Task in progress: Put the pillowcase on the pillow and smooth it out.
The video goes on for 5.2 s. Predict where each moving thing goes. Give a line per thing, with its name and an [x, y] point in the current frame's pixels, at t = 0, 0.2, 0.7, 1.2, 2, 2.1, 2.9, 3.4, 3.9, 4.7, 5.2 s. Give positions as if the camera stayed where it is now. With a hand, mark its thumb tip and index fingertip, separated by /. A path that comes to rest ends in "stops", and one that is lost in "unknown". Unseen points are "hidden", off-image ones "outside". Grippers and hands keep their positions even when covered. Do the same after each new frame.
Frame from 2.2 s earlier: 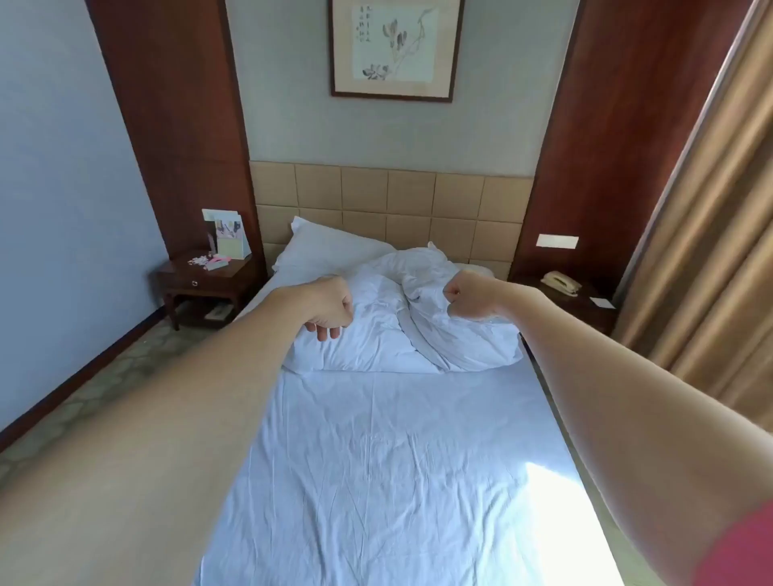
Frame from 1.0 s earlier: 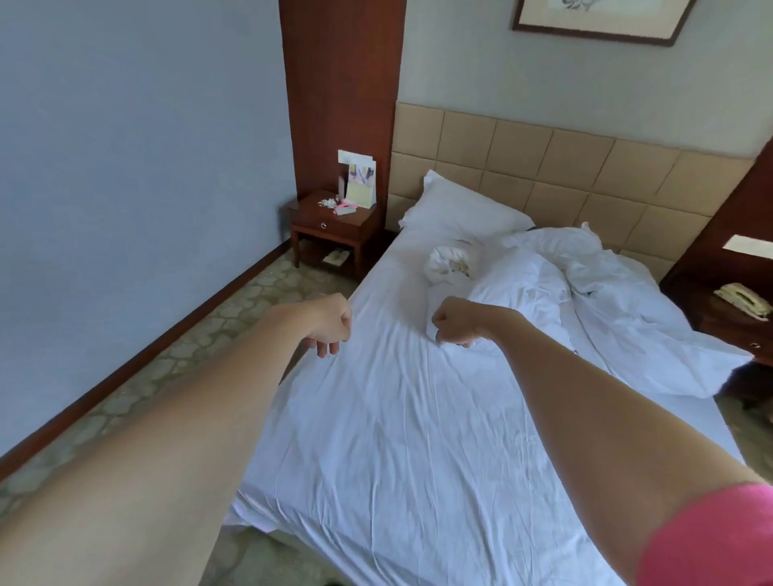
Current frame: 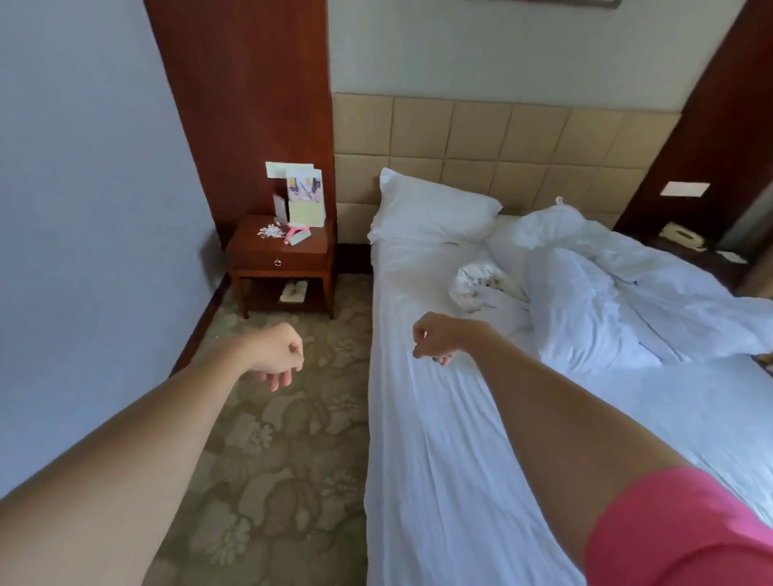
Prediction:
left hand: [292, 358]/[295, 371] [277, 319]/[279, 334] [331, 281]/[329, 291] [318, 204]/[316, 212] [369, 175]/[368, 179] [377, 173]/[376, 177] [441, 188]/[438, 192] [453, 226]/[449, 229] [480, 235]/[482, 237] [466, 175]/[471, 177] [438, 167]/[444, 166]
right hand: [421, 351]/[427, 347] [393, 335]/[398, 329] [429, 321]/[433, 316] [381, 217]/[382, 209] [413, 190]/[412, 184] [421, 188]/[421, 182] [459, 207]/[459, 203] [479, 246]/[491, 270] [474, 245]/[473, 250] [487, 186]/[486, 200] [466, 169]/[466, 176]

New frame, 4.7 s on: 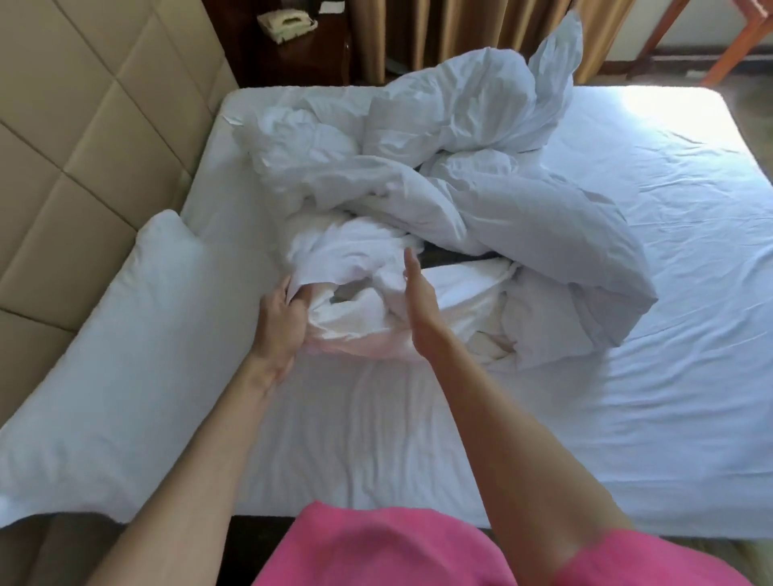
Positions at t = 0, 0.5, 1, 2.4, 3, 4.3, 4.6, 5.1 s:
white duvet: [447, 211] [447, 211] [447, 211] [386, 314] [302, 379] [285, 345] [268, 339] [162, 363]
left hand: [313, 287]/[323, 274] [258, 369]/[261, 347] [277, 379]/[225, 335] [88, 405]/[92, 421] outside [16, 549]/outside outside outside
right hand: [405, 251]/[397, 264] [280, 276]/[296, 283] [224, 461]/[189, 467] [146, 467]/[131, 496] [156, 399]/[161, 309] [122, 415]/[95, 417] [107, 406]/[121, 390] outside

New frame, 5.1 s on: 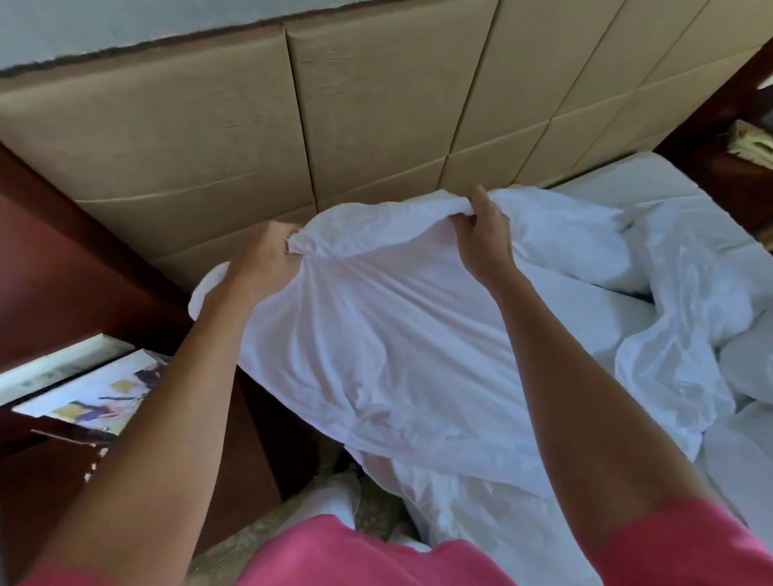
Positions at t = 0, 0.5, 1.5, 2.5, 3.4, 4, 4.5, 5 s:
white duvet: [604, 350] [577, 351] [557, 301] [546, 282] [592, 322] [608, 290] [619, 264] [639, 209]
left hand: [302, 245]/[294, 265] [345, 302]/[326, 305] [306, 222]/[293, 231] [309, 239]/[313, 227] [492, 199]/[489, 205] [510, 214]/[501, 177] [561, 201]/[550, 190] [579, 121]/[576, 118]
right hand: [463, 213]/[468, 218] [451, 271]/[440, 266] [463, 194]/[458, 174] [413, 204]/[409, 209] [570, 236]/[560, 240] [551, 256]/[573, 240] [553, 239]/[568, 195] [594, 153]/[608, 159]

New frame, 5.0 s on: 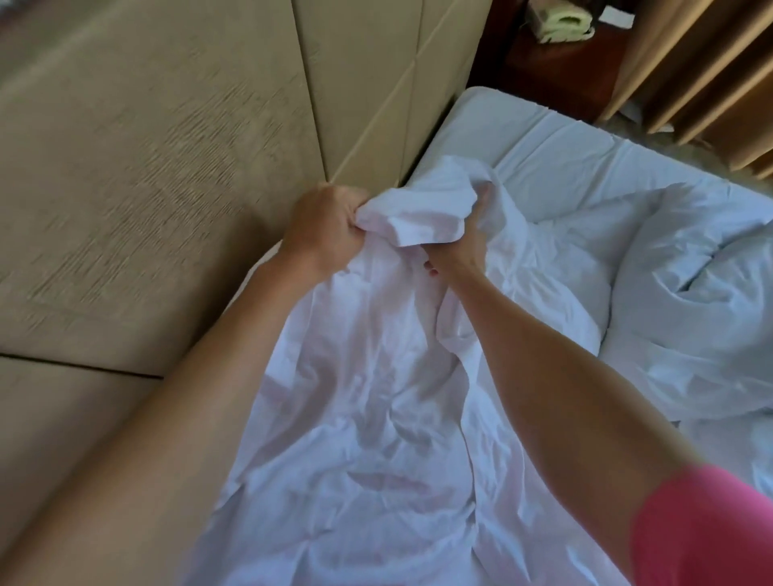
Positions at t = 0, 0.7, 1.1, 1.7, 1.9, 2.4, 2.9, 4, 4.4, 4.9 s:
white duvet: [531, 308] [505, 360] [557, 357] [568, 438] [588, 445] [591, 435] [623, 445] [536, 289] [494, 333] [494, 333]
left hand: [365, 218]/[356, 230] [358, 253]/[345, 211] [374, 330]/[353, 304] [445, 473]/[433, 453] [508, 491]/[485, 470] [587, 467]/[541, 450] [614, 428]/[611, 430] [520, 113]/[475, 101] [462, 287]/[461, 291] [455, 585]/outside
right hand: [418, 217]/[441, 206] [447, 215]/[440, 201] [441, 333]/[454, 311] [499, 462]/[523, 456] [536, 445]/[523, 436] [574, 497]/[603, 475] [606, 502]/[669, 490] [550, 80]/[545, 81] [522, 261]/[515, 261] [578, 561]/[565, 563]

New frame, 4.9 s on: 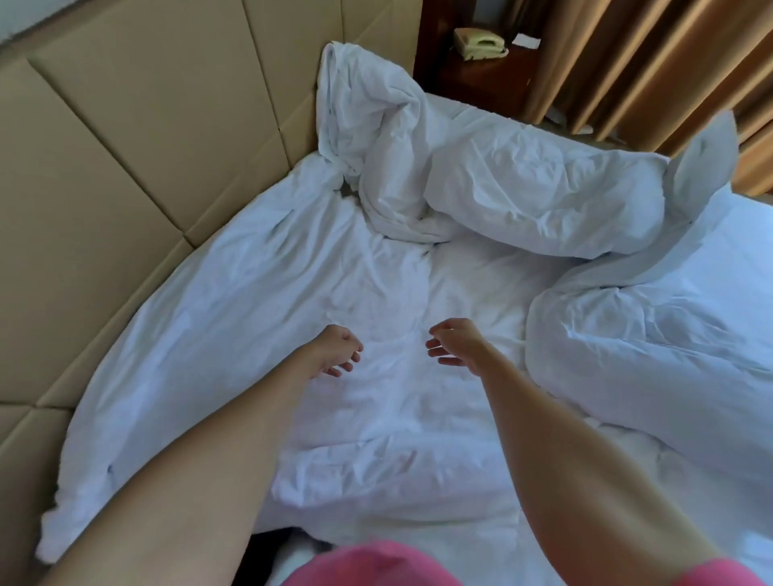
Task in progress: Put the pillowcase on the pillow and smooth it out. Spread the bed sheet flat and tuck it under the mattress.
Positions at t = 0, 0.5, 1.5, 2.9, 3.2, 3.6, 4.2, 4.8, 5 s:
white duvet: [447, 290] [447, 290] [397, 434] [370, 472] [361, 467] [350, 461] [349, 495] [371, 530] [352, 539]
left hand: [353, 343]/[360, 352] [333, 491]/[339, 497] [349, 540]/[329, 540] [256, 534]/[246, 532] [253, 540]/[235, 537] [227, 513]/[232, 504] outside outside/[131, 568] outside
right hand: [436, 332]/[428, 335] [431, 462]/[423, 464] [415, 514]/[423, 502] [382, 567]/[393, 560] [380, 584]/[381, 552] [388, 569]/[381, 528] outside outside outside

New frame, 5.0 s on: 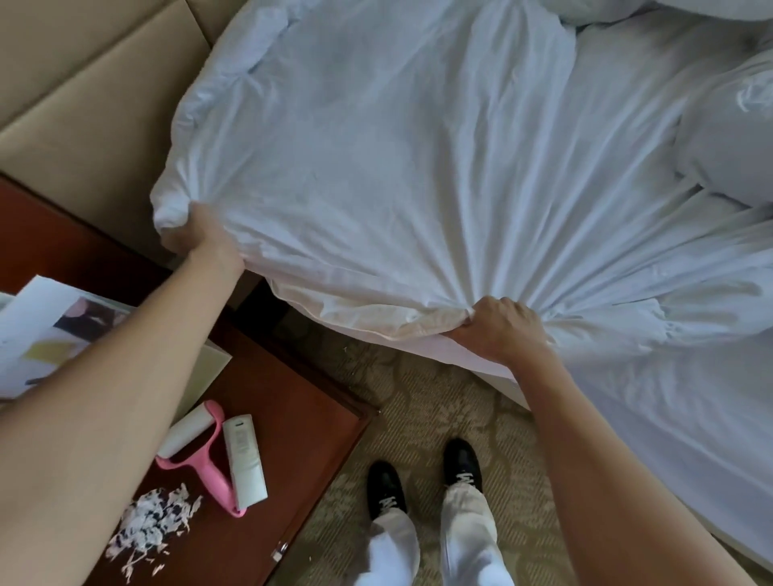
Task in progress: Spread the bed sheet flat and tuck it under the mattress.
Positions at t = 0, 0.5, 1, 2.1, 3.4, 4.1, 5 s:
white duvet: [507, 163] [527, 182] [527, 175] [527, 175] outside outside outside
left hand: [200, 203]/[183, 207] [229, 243]/[214, 243] [477, 303]/[478, 305] outside outside outside outside
right hand: [434, 319]/[481, 330] [445, 344]/[476, 335] [565, 399]/[555, 388] outside outside outside outside

